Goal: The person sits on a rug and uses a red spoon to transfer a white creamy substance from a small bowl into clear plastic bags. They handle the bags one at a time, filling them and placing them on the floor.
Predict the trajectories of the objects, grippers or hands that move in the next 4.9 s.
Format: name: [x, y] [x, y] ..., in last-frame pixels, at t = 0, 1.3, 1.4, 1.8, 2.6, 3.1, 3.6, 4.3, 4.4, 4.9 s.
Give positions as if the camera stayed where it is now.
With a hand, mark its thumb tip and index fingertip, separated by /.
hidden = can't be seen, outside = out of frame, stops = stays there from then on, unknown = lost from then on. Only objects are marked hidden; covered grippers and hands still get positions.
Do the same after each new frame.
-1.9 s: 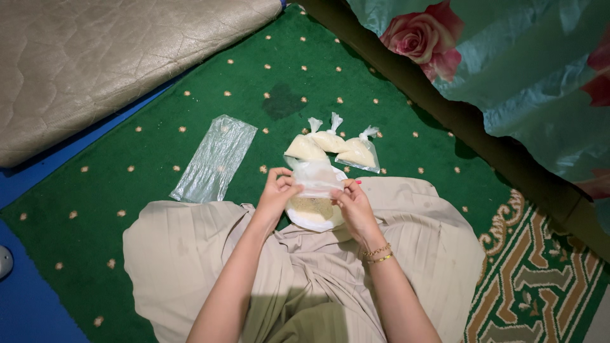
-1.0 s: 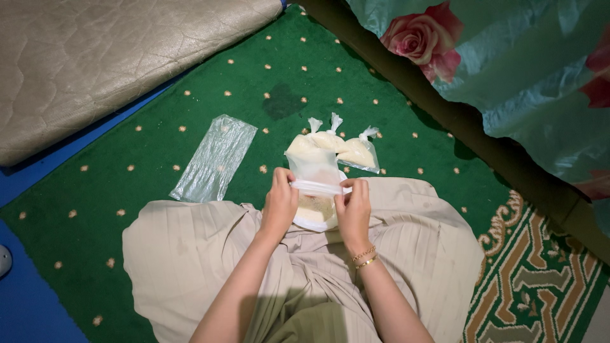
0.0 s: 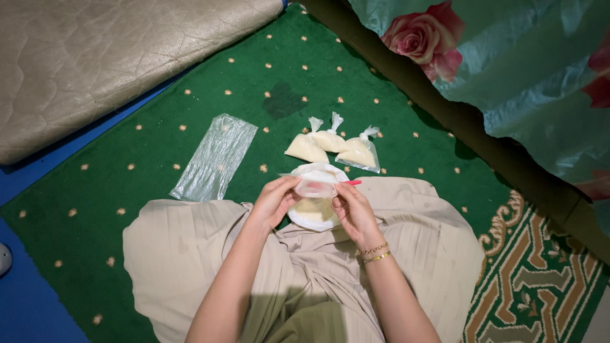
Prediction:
small clear plastic bag: [314, 186] [316, 173] [316, 174] [315, 180] [321, 188] [321, 189] [309, 176] [307, 176] [309, 176] [315, 177]
left hand: [295, 179]/[300, 182] [293, 184]/[289, 176] [293, 184]/[287, 177] [288, 177]/[289, 168] [298, 181]/[305, 172] [296, 181]/[303, 172] [282, 173]/[285, 165] [293, 186]/[289, 175] [296, 189]/[291, 178] [295, 184]/[290, 180]
right hand: [340, 186]/[336, 186] [336, 193]/[340, 185] [336, 194]/[340, 185] [349, 178]/[350, 167] [348, 161]/[345, 173] [349, 154]/[347, 155] [324, 200]/[332, 187] [324, 189]/[329, 184] [327, 187]/[332, 182] [336, 193]/[341, 189]

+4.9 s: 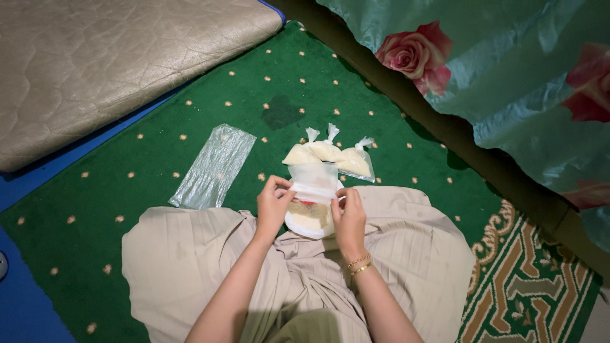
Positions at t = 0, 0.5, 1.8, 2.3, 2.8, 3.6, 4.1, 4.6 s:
small clear plastic bag: [314, 184] [313, 190] [316, 191] [317, 186] [316, 184] [314, 199] stops

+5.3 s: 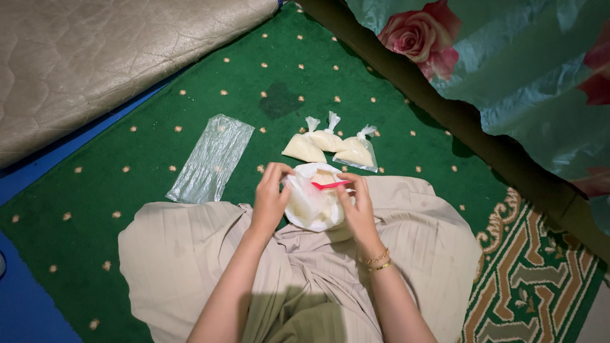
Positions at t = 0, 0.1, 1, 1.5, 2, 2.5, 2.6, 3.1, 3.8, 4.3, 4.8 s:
small clear plastic bag: [303, 196] [307, 198] [321, 206] [313, 189] [315, 187] [313, 190] [313, 190] [317, 192] [319, 188] [315, 192] [302, 181]
left hand: [287, 185]/[290, 173] [292, 188]/[295, 176] [309, 195]/[311, 186] [292, 182]/[291, 175] [301, 186]/[296, 180] [292, 189]/[292, 176] [291, 191]/[290, 178] [300, 195]/[299, 183] [299, 193]/[302, 180] [303, 196]/[309, 180] [285, 185]/[288, 174]
right hand: [338, 186]/[339, 176] [339, 181]/[334, 176] [321, 180]/[318, 182] [337, 183]/[340, 176] [329, 193]/[336, 183] [333, 194]/[338, 188] [336, 192]/[340, 185] [338, 192]/[343, 189] [327, 194]/[335, 185] [323, 196]/[324, 183] [335, 186]/[337, 177]

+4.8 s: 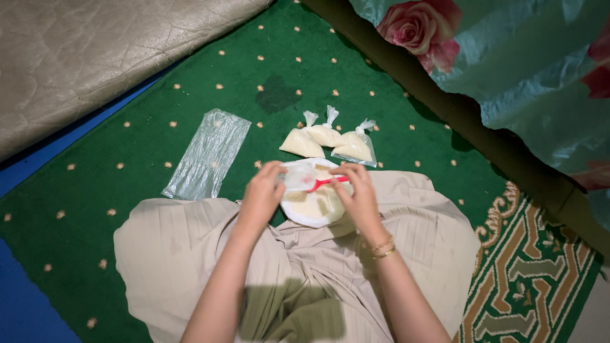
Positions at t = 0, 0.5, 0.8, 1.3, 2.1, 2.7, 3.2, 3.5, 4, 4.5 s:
small clear plastic bag: [298, 177] [272, 166] stops
red plastic spoon: [330, 181] [330, 181] [328, 181] [332, 225] stops
left hand: [281, 182]/[284, 170] [260, 176]/[260, 164] stops
right hand: [332, 181]/[333, 173] [347, 181]/[355, 168] [346, 179]/[349, 178] [338, 176]/[345, 171] [333, 177]/[332, 178] [308, 172]/[305, 161] [310, 179]/[309, 177] [307, 176]/[308, 166] [306, 175]/[304, 171] [311, 176]/[312, 165]

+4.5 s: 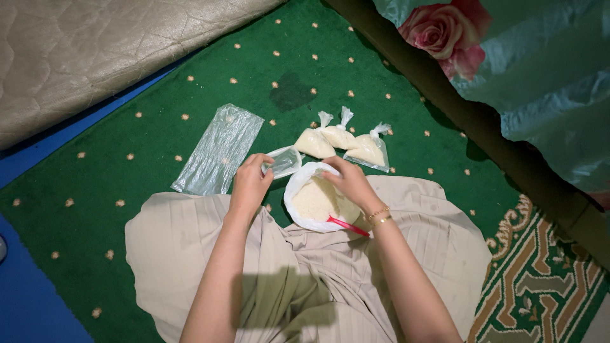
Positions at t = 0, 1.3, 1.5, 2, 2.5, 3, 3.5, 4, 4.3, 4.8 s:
small clear plastic bag: [283, 162] [284, 162] [284, 163] [285, 164] [285, 165] [285, 169] [286, 177] [289, 177] stops
red plastic spoon: [346, 225] [346, 225] [346, 225] [346, 225] [346, 225] [343, 215] [349, 204] [343, 199] [339, 200] [355, 195]
left hand: [270, 171]/[271, 162] [272, 172]/[273, 162] [271, 171]/[272, 161] [273, 172]/[273, 163] [273, 174]/[273, 164] [273, 178]/[274, 168] [274, 188]/[274, 176] [277, 188]/[277, 178] stops
right hand: [321, 174]/[323, 163] [310, 169]/[313, 163] [310, 170]/[312, 163] [340, 187]/[340, 175] [354, 193]/[359, 182] [349, 215]/[359, 204] [361, 194]/[361, 194] [345, 195]/[348, 191] [340, 197]/[340, 194] [364, 191]/[358, 191]

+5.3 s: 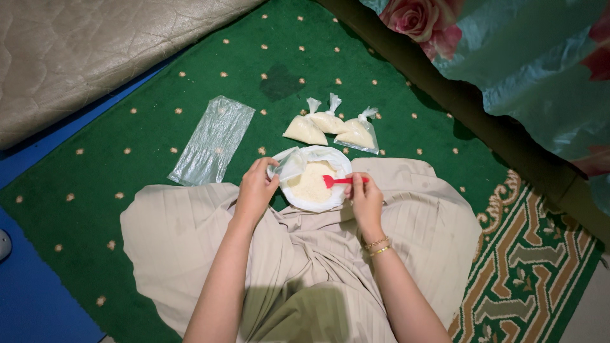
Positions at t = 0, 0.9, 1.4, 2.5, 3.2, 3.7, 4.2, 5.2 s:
small clear plastic bag: [289, 166] [299, 173] [300, 178] [300, 178] [296, 174] [294, 173] [295, 172] [295, 181]
red plastic spoon: [345, 180] [353, 177] [325, 180] [324, 183] [354, 177] [341, 180] [352, 179] [321, 180]
left hand: [277, 176]/[275, 165] [282, 180]/[284, 168] [285, 183]/[289, 172] [284, 182]/[290, 170] [285, 178]/[285, 167] [283, 178]/[283, 165] [283, 178]/[283, 165] [293, 187]/[297, 170]
right hand: [356, 174]/[348, 179] [380, 174]/[365, 177] [334, 188]/[329, 183] [336, 189]/[330, 184] [372, 177]/[360, 177] [352, 177]/[342, 179] [376, 175]/[361, 178] [335, 179]/[325, 179]

